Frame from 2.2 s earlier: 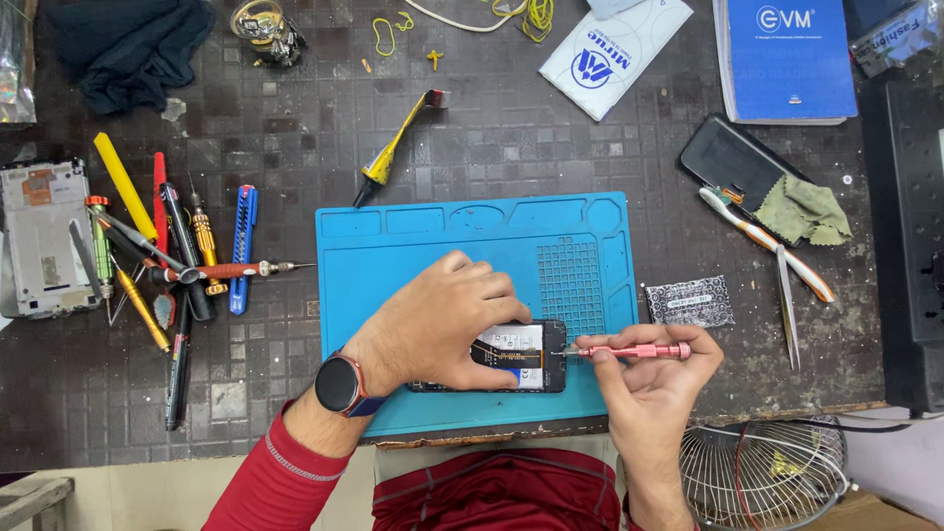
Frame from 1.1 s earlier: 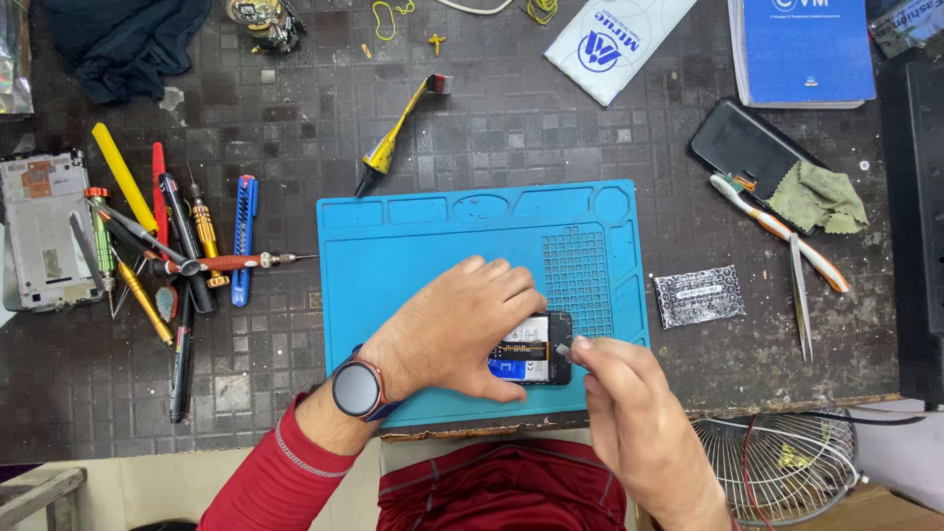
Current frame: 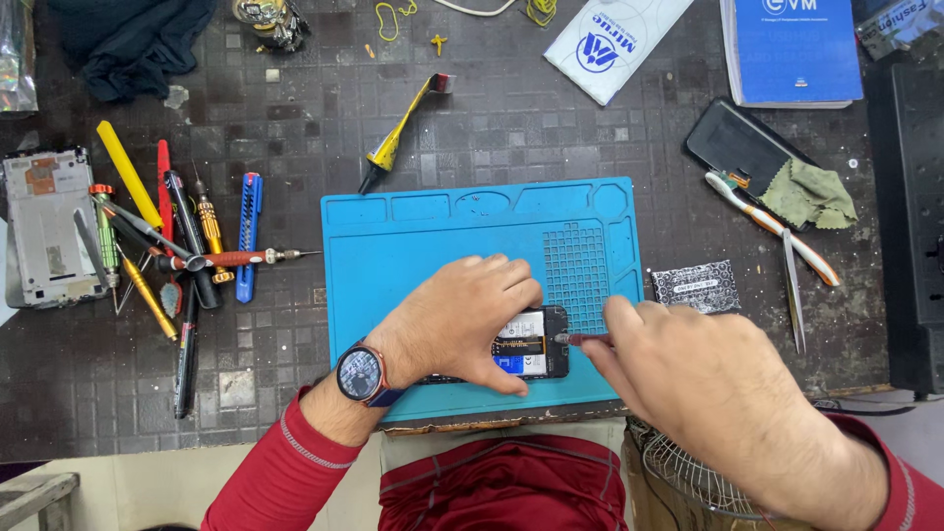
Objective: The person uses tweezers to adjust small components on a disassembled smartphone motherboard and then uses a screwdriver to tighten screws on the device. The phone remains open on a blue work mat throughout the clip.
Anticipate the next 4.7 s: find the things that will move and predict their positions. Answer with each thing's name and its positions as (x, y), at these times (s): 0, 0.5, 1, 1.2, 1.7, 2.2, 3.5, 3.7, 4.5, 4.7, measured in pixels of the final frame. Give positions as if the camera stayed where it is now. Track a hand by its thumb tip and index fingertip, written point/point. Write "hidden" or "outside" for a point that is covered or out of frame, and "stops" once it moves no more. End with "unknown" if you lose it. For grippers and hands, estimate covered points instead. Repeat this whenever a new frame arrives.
pink precision screwdriver: (587, 339) (579, 342) (570, 336) (570, 333) (613, 215) (493, 165) (626, 295) stops
left hand: (522, 394)/(521, 307) (523, 395)/(523, 306) (525, 394)/(523, 306) (538, 377)/(527, 305) (535, 322)/(517, 296) (528, 313)/(513, 296) (528, 316)/(520, 297) (526, 315)/(548, 301) (528, 319)/(538, 310) (528, 320)/(538, 310)
right hand: (593, 361)/(634, 344) (582, 365)/(621, 341) (577, 347)/(621, 328) (572, 347)/(593, 314) (579, 228)/(632, 181) (485, 179)/(503, 118) (605, 301)/(667, 248) (603, 305)/(661, 256) stops

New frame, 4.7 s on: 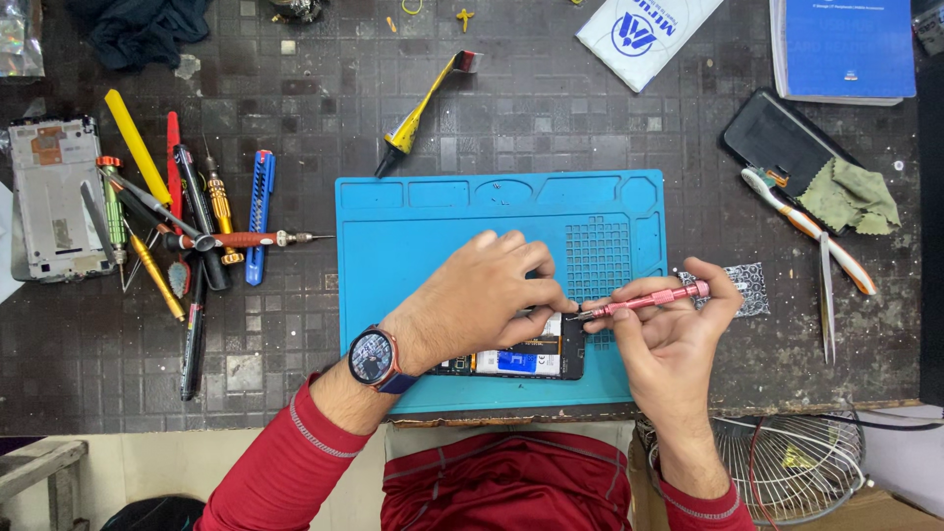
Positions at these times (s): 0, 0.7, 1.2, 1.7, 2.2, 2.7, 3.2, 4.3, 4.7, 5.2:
pink precision screwdriver: (643, 301) (637, 331) (584, 321) (579, 324) (593, 324) (594, 323) (583, 318) (586, 324) (602, 328) (588, 321)
right hand: (619, 307)/(684, 259) (605, 326)/(673, 306) (591, 360)/(594, 331) (597, 356)/(615, 326) (600, 347)/(618, 319) (607, 346)/(621, 321) (598, 334)/(642, 315) (599, 348)/(627, 327) (608, 347)/(632, 318) (596, 345)/(629, 324)

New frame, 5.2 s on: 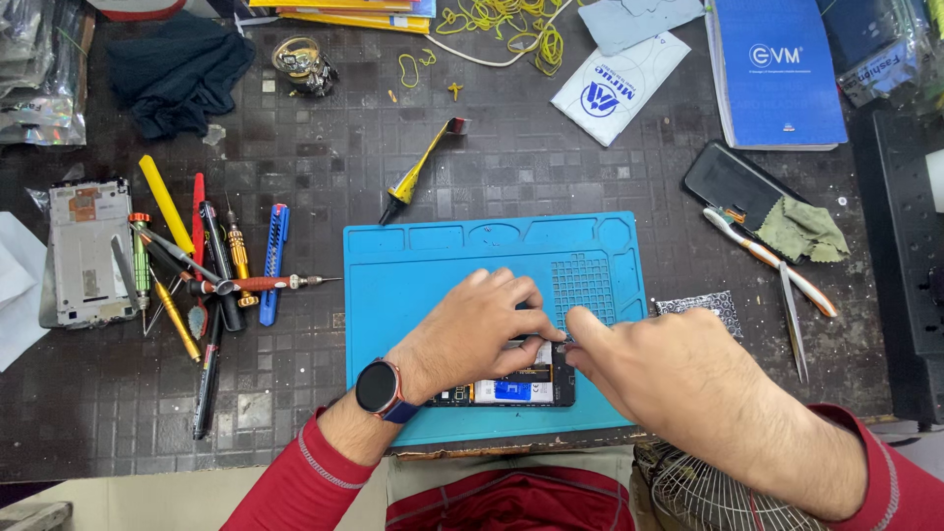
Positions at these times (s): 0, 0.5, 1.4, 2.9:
pink precision screwdriver: (571, 344) (568, 344) (596, 327) (534, 201)
left hand: (535, 347)/(546, 340) (536, 347)/(545, 340) (530, 414)/(550, 333) (537, 407)/(553, 324)
right hand: (579, 364)/(607, 344) (573, 361)/(601, 339) (577, 340)/(606, 289) (515, 223)/(558, 151)

